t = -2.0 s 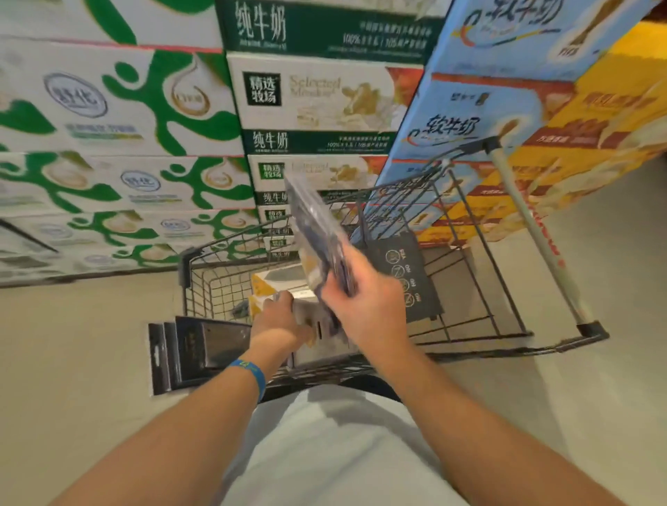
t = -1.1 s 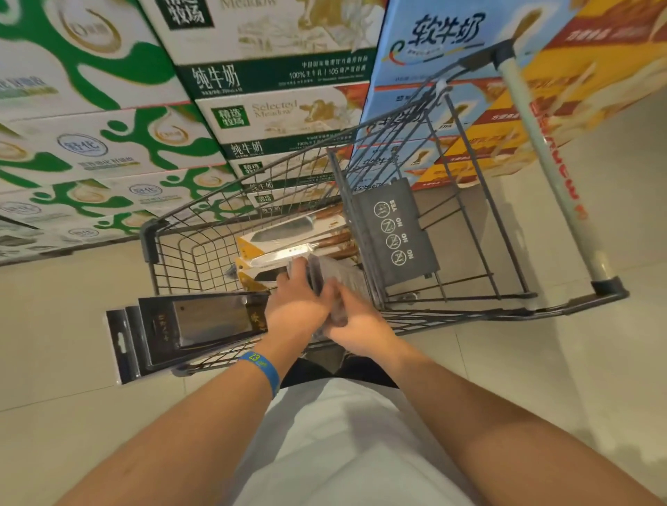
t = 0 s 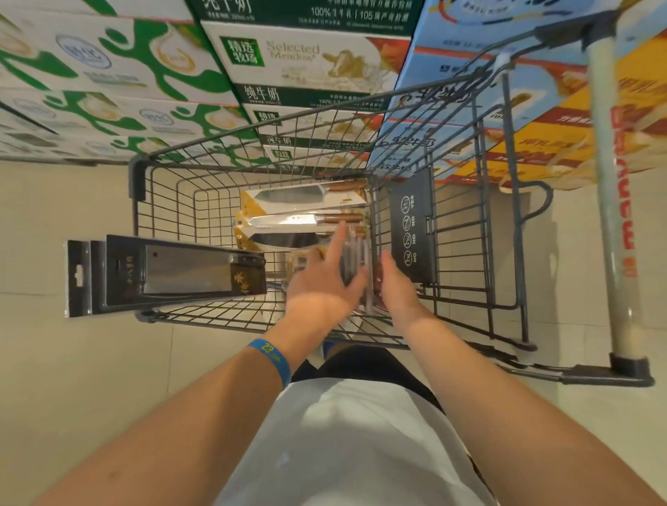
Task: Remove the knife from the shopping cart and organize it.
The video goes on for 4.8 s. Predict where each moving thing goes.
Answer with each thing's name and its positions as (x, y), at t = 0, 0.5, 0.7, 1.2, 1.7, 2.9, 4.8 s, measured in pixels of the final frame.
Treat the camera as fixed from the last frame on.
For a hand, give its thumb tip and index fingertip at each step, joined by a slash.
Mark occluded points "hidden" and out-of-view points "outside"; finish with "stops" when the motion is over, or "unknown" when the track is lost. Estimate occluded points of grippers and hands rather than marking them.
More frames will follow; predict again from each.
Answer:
stack of dark blister-packed knives: (360, 269) (426, 262) (408, 265) (427, 296) (430, 296) (403, 292) (403, 292)
cleaver in yellow package: (313, 266) (334, 276) (334, 276) (335, 286) (334, 284) (330, 270) (330, 270)
chef's knife in white-yellow package: (297, 240) (297, 240) (297, 240) (297, 240) (297, 240) (313, 257) (320, 247)
left hand: (369, 265)/(344, 216) (383, 300)/(378, 272) (380, 299)/(373, 265) (359, 318)/(354, 258) (370, 307)/(357, 254) (281, 240)/(277, 239) (283, 230)/(280, 229)
right hand: (380, 250)/(361, 259) (455, 267)/(465, 241) (427, 234)/(421, 214) (394, 242)/(407, 248) (398, 231)/(411, 248) (308, 236)/(322, 212) (332, 217)/(333, 188)

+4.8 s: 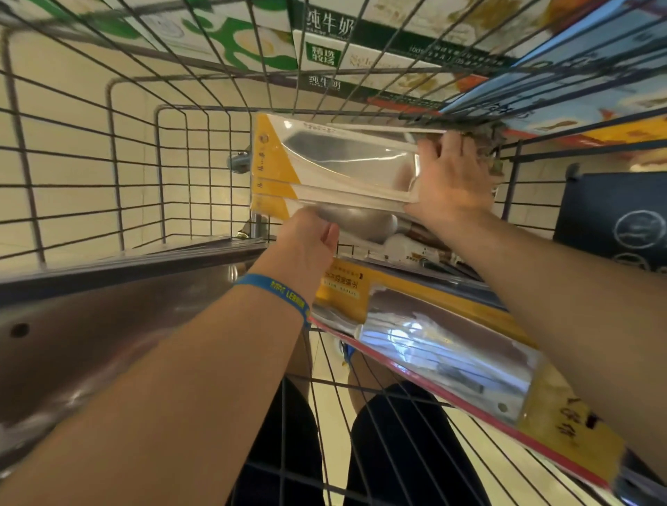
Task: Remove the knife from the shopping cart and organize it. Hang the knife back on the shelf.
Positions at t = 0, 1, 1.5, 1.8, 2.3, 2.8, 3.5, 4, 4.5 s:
chef's knife in white-yellow package: (360, 224) (368, 219) (342, 200) (325, 206) (293, 213) (176, 235) hidden hidden hidden
chef's knife in white-yellow package: (360, 196) (363, 193) (369, 165) (370, 179) (417, 136) (547, 167) hidden hidden hidden
chef's knife in white-yellow package: (365, 159) (369, 155) (388, 124) (433, 221) stops
left hand: (325, 215)/(323, 215) (354, 192)/(348, 217) (332, 183)/(323, 198) (308, 200)/(314, 206) (284, 215)/(287, 223) (200, 232)/(199, 259) unknown
right hand: (416, 202)/(428, 146) (420, 173)/(431, 121) (451, 169)/(457, 152) (430, 199)/(450, 179) (477, 201)/(508, 184) (584, 188)/(606, 156) unknown

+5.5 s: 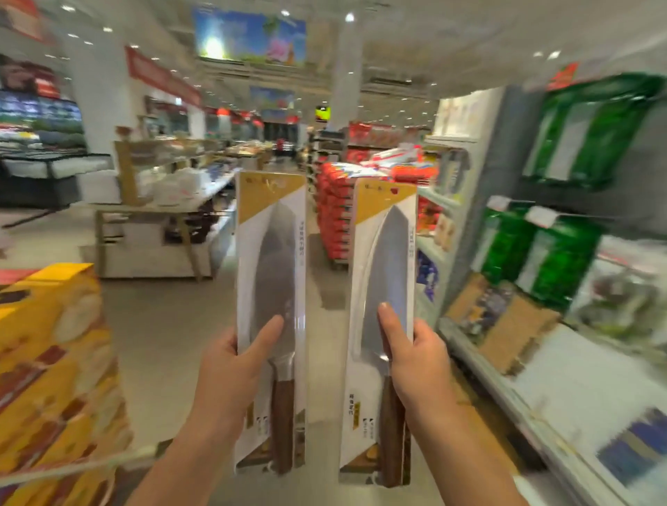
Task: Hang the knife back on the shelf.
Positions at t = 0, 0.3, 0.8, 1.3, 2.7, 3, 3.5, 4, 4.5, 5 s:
chef's knife in white-yellow package: (271, 323) (506, 375) outside outside outside outside outside outside outside outside
chef's knife in white-yellow package: (379, 332) outside outside outside hidden hidden hidden hidden hidden hidden
left hand: (289, 326)/(289, 327) (555, 397)/(534, 388) outside outside outside outside outside outside outside outside
right hand: (394, 311)/(389, 330) outside outside outside unknown

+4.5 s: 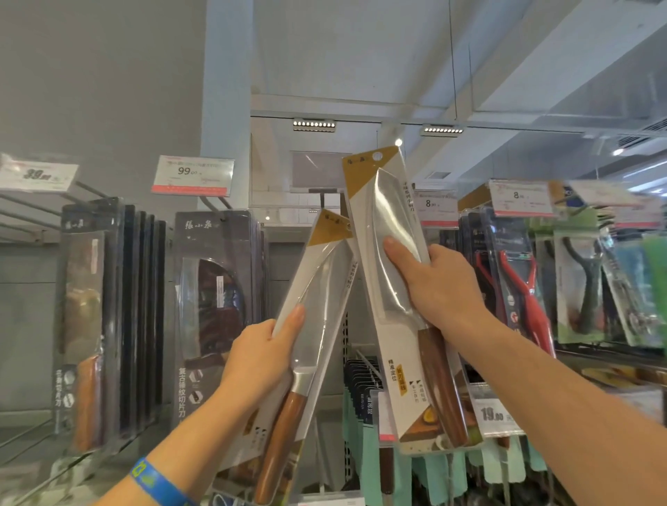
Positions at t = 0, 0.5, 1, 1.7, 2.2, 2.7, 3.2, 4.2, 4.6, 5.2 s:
chef's knife in white-yellow package: (297, 355) (295, 351) (298, 344) (307, 343) (313, 323) (310, 337) stops
chef's knife in white-yellow package: (409, 300) (397, 301) (393, 304) (385, 309) (383, 317) (363, 328) (328, 348) (342, 344) (335, 344) (343, 340)
clear plastic price tag holder: (318, 170) (318, 170) (318, 170) (318, 170) (318, 170) (329, 173) (325, 182) stops
left hand: (302, 305)/(283, 352) (290, 298)/(292, 343) (291, 297)/(290, 337) (298, 296)/(297, 330) (324, 241)/(293, 227) (328, 177)/(312, 179) (327, 182)/(310, 189) (324, 180)/(315, 175) stops
right hand: (389, 235)/(402, 268) (378, 236)/(392, 265) (376, 242)/(389, 272) (372, 247)/(378, 276) (373, 254)/(381, 284) (358, 289)/(366, 316) (319, 298)/(336, 326) (339, 291)/(341, 321) (332, 290)/(333, 321) (338, 289)/(343, 323)

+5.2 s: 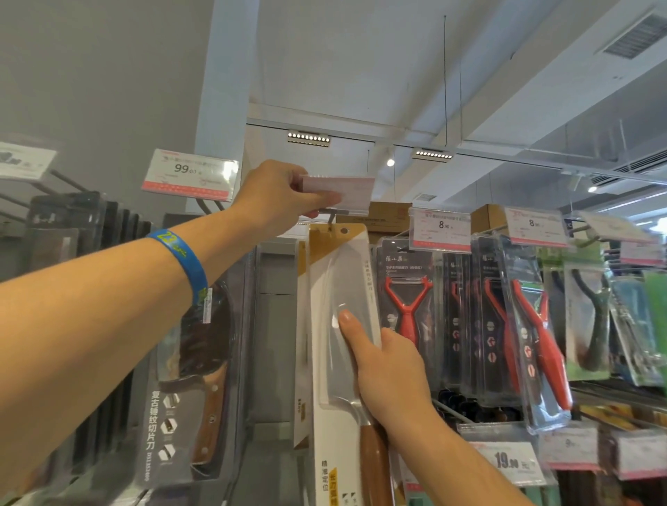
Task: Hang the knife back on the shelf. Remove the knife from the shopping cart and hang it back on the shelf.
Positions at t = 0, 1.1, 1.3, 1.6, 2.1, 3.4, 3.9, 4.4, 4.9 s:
chef's knife in white-yellow package: (349, 370) (314, 373) (321, 370) (325, 372) (334, 371) outside hidden hidden hidden
left hand: (335, 192)/(323, 188) (337, 190)/(322, 190) (334, 192)/(319, 195) (336, 190)/(321, 190) (338, 190)/(318, 195) outside unknown
right hand: (345, 312)/(345, 348) (319, 309)/(327, 349) (326, 312)/(325, 351) (335, 310)/(328, 341) (324, 303)/(323, 338) outside unknown

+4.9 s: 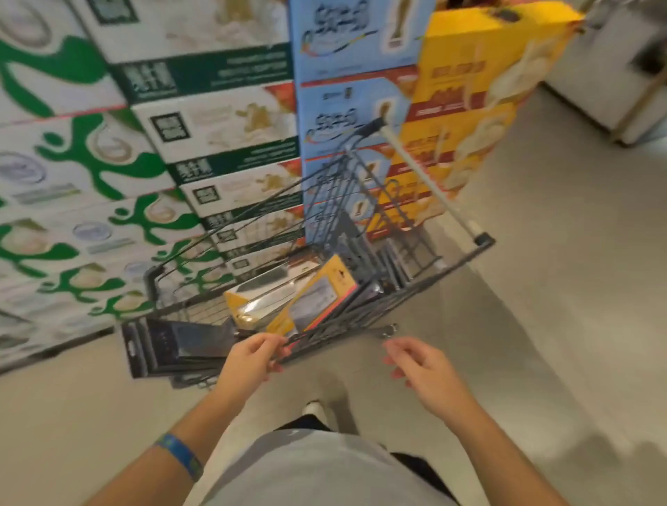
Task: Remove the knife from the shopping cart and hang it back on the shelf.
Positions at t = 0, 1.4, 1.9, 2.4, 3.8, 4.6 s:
chef's knife in white-yellow package: (269, 284) (264, 280) (271, 291) (265, 297) (310, 169) (362, 174)
chef's knife in white-yellow package: (273, 303) (273, 303) (273, 303) (267, 305) (221, 171) (269, 185)
left hand: (271, 342)/(284, 346) (260, 299)/(268, 296) (265, 306)/(272, 302) (263, 308)/(270, 306) (238, 175)/(236, 187) (267, 166)/(265, 197)
right hand: (388, 352)/(383, 357) (287, 270)/(282, 260) (295, 284)/(284, 267) (295, 293)/(288, 283) (310, 179)/(311, 179) (357, 168)/(361, 172)

